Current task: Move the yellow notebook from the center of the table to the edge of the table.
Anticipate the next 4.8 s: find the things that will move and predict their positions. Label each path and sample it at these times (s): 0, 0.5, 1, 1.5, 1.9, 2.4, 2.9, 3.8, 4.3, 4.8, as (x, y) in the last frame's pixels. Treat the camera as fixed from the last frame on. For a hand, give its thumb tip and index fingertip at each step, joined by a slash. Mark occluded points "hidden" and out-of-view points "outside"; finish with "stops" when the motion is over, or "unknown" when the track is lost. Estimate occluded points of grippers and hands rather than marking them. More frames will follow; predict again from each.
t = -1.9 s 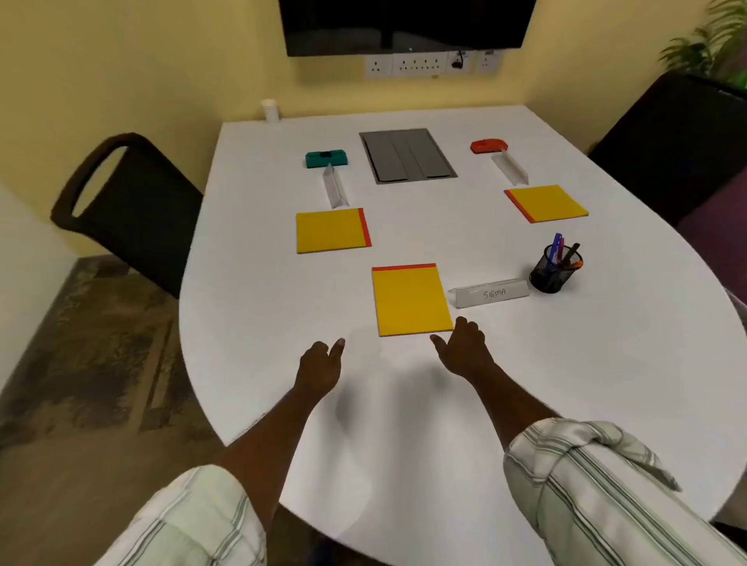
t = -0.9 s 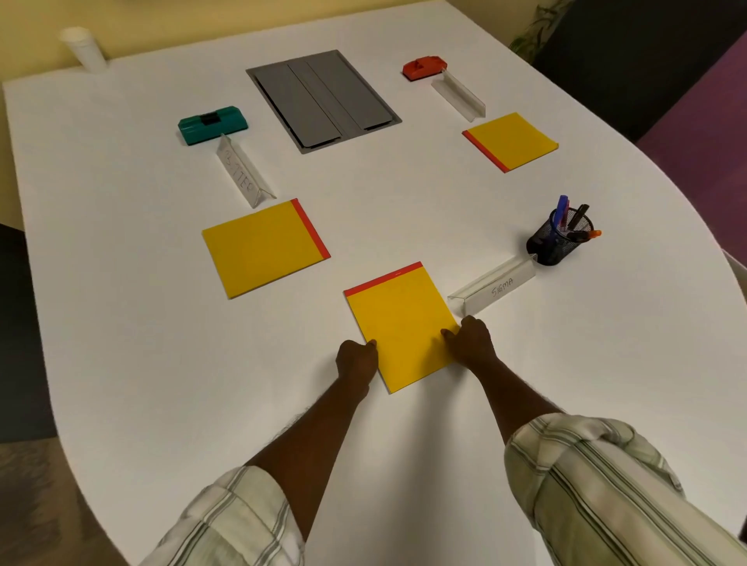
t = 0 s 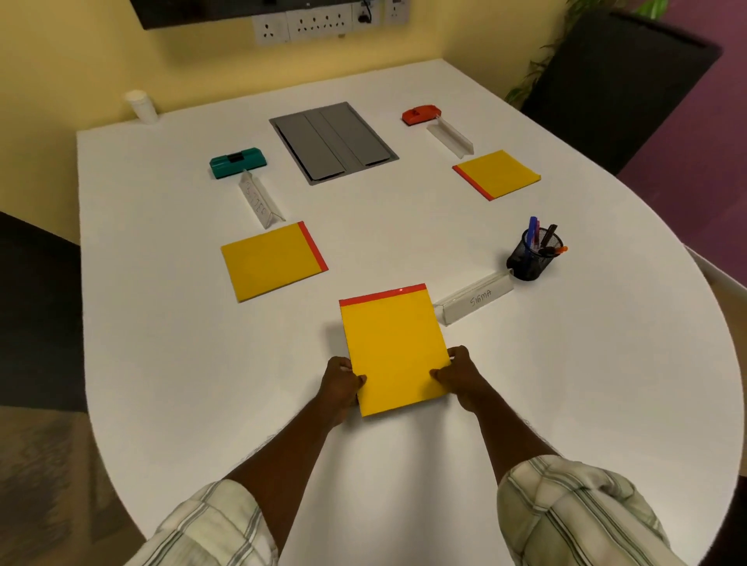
yellow notebook with red binding: (394, 349) (353, 383) (185, 520) outside outside outside outside outside outside (8, 61)
left hand: (361, 380)/(352, 368) (307, 453)/(288, 416) outside outside outside outside outside outside outside outside
right hand: (430, 374)/(445, 357) (400, 428)/(411, 390) outside/(257, 501) outside outside outside outside outside outside outside/(2, 70)

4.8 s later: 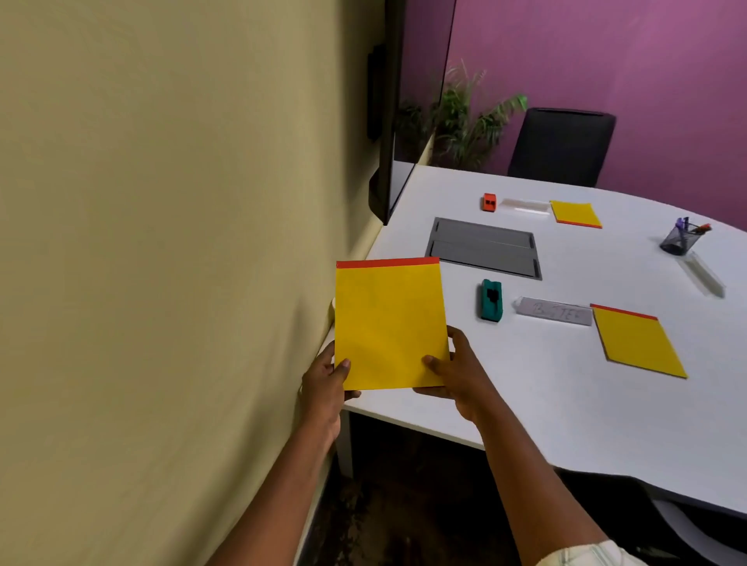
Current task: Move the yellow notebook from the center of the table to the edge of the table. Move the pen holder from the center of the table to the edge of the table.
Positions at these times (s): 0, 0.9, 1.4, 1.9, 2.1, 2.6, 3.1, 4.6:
yellow notebook with red binding: (391, 323) (420, 256) (403, 255) (391, 259) (389, 259) (389, 262) (392, 264) (392, 285)
left hand: (348, 359)/(344, 337) (388, 288)/(391, 285) (366, 255)/(362, 266) (359, 254)/(351, 257) (357, 254)/(356, 262) (359, 257)/(364, 266) (370, 258)/(371, 267) (446, 346)/(441, 364)
right hand: (425, 356)/(439, 330) (438, 293)/(444, 282) (415, 292)/(421, 280) (399, 294)/(405, 282) (395, 294)/(401, 284) (391, 296)/(402, 297) (399, 295)/(405, 299) (440, 375)/(468, 371)

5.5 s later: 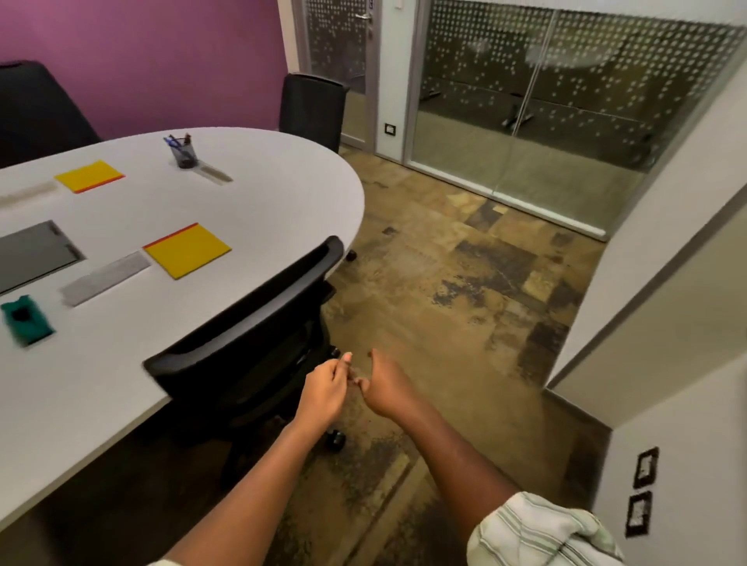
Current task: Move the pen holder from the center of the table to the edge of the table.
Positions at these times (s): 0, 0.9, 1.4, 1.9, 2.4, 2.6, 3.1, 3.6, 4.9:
left hand: (347, 353)/(353, 380) (460, 161)/(460, 182) (452, 119)/(453, 134) (442, 91)/(421, 91) (414, 58)/(399, 61) (404, 58)/(389, 61) (384, 46)/(366, 48) (345, 45)/(329, 47) (233, 41)/(220, 48)
right hand: (356, 378)/(371, 353) (475, 193)/(494, 183) (474, 139)/(486, 129) (452, 103)/(460, 91) (428, 72)/(437, 67) (418, 64)/(426, 60) (386, 51)/(386, 45) (346, 46)/(345, 40) (231, 48)/(221, 45)

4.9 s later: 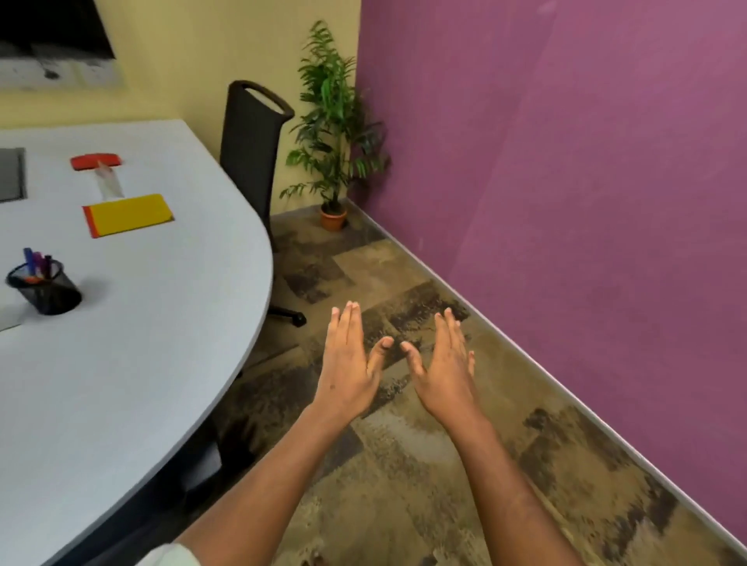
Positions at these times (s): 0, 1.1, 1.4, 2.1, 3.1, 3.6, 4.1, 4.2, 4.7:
black mesh pen holder with pens: (45, 288) (45, 288) (45, 288) (45, 288) (58, 273) (72, 256) (175, 295) (200, 314) (265, 556)
left hand: (387, 336)/(352, 300) (174, 251)/(137, 269) (100, 258)/(79, 273) (91, 276)/(16, 281) (87, 270)/(35, 268) (100, 252)/(42, 253) (224, 279)/(151, 280) (255, 291)/(171, 295) (323, 449)/outside
right hand: (404, 339)/(438, 309) (230, 223)/(235, 203) (171, 220)/(178, 198) (92, 273)/(82, 250) (72, 270)/(51, 256) (104, 251)/(58, 232) (221, 278)/(171, 263) (248, 289)/(192, 281) (346, 479)/(265, 506)

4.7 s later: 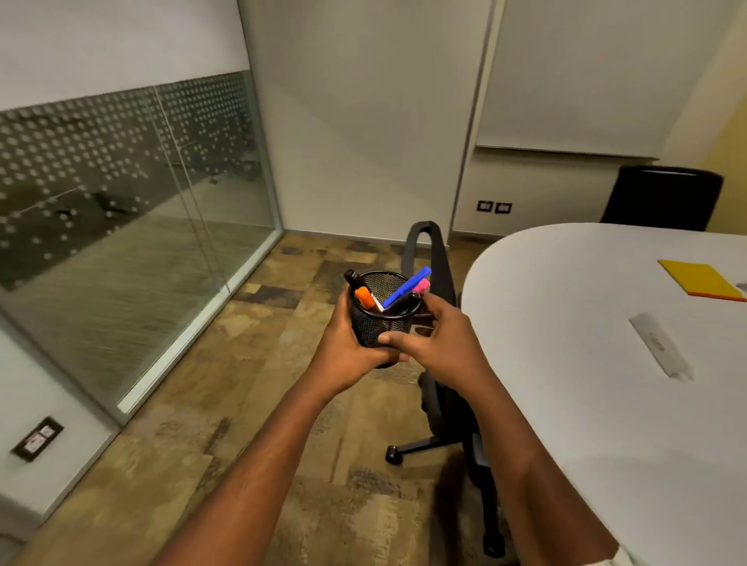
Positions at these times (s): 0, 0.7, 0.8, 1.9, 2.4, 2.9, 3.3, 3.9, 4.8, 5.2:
black mesh pen holder with pens: (383, 313) (316, 224) (313, 214) (387, 156) (433, 138) (478, 133) (524, 129) (583, 122) (694, 130) outside
left hand: (404, 358)/(373, 284) (324, 237)/(310, 207) (320, 229)/(309, 201) (384, 164)/(386, 145) (426, 144)/(432, 126) (472, 135)/(480, 123) (518, 131)/(527, 121) (574, 125)/(586, 116) (680, 135)/(697, 125) (736, 147)/outside
right hand: (379, 338)/(395, 294) (294, 226)/(320, 205) (292, 218)/(318, 199) (372, 151)/(389, 145) (419, 134)/(437, 131) (466, 128)/(484, 126) (512, 122)/(530, 121) (570, 117)/(588, 116) (678, 124)/(697, 123) (740, 132)/outside

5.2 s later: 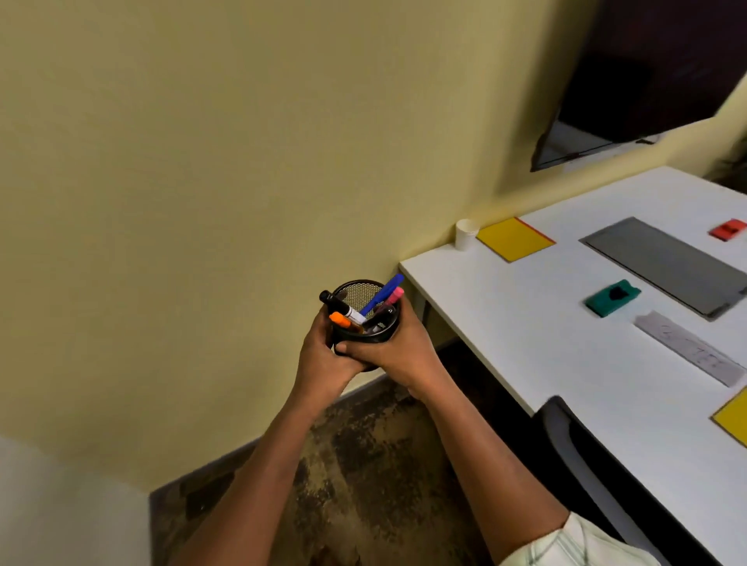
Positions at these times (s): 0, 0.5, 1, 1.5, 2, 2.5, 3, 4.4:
black mesh pen holder with pens: (363, 317) (408, 238) (471, 203) (527, 195) (576, 195) (601, 197) (589, 195) (589, 193)
left hand: (375, 362)/(354, 305) (414, 265)/(409, 218) (472, 232)/(465, 198) (519, 212)/(526, 186) (551, 222)/(544, 203) (563, 220)/(558, 206) (557, 210)/(553, 202) (565, 217)/(558, 212)
right hand: (337, 348)/(369, 301) (386, 247)/(418, 225) (451, 211)/(478, 191) (500, 196)/(537, 188) (556, 192)/(582, 197) (585, 194)/(608, 197) (576, 194)/(597, 197) (571, 222)/(586, 223)

